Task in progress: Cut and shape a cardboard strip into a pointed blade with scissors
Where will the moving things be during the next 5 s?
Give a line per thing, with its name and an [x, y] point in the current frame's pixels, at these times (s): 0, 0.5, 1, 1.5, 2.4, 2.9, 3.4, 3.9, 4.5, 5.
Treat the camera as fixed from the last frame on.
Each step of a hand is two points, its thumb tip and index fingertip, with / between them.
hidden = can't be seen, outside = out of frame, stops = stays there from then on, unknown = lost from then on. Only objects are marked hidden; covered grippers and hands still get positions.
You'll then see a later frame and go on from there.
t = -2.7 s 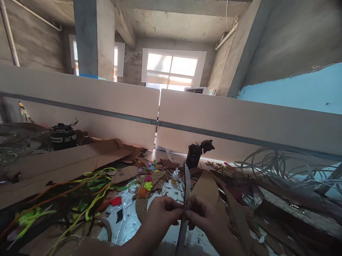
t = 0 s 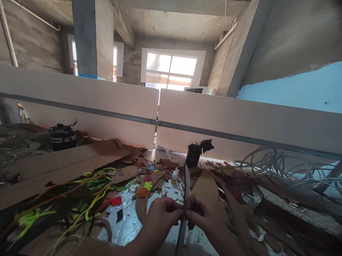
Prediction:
left hand: [184, 212]/[185, 213] [184, 212]/[186, 213] [185, 212]/[186, 214] [184, 211]/[185, 211] [187, 207]/[182, 206] [186, 204]/[180, 207] [184, 205]/[180, 210] [182, 207]/[181, 211] [181, 209]/[181, 214] [180, 210]/[180, 214]
right hand: [185, 214]/[189, 215] [185, 213]/[188, 214] [186, 214]/[190, 212] [186, 213]/[190, 213] [185, 210]/[189, 211] [185, 207]/[186, 212] [184, 206]/[187, 211] [183, 207]/[187, 213] [183, 211]/[186, 215] [181, 210]/[183, 216]

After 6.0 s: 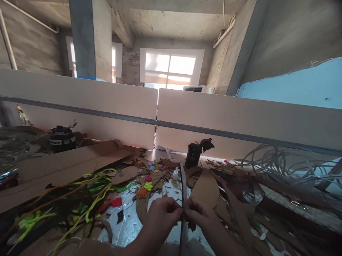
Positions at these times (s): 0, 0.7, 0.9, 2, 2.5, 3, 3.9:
left hand: [180, 211]/[182, 216] [181, 211]/[183, 216] [181, 212]/[181, 215] [183, 205]/[178, 213] [180, 200]/[176, 207] [180, 194]/[174, 202] [182, 197]/[175, 204]
right hand: [184, 212]/[188, 217] [186, 214]/[188, 216] [186, 213]/[188, 215] [185, 212]/[187, 214] [193, 205]/[195, 208] unknown

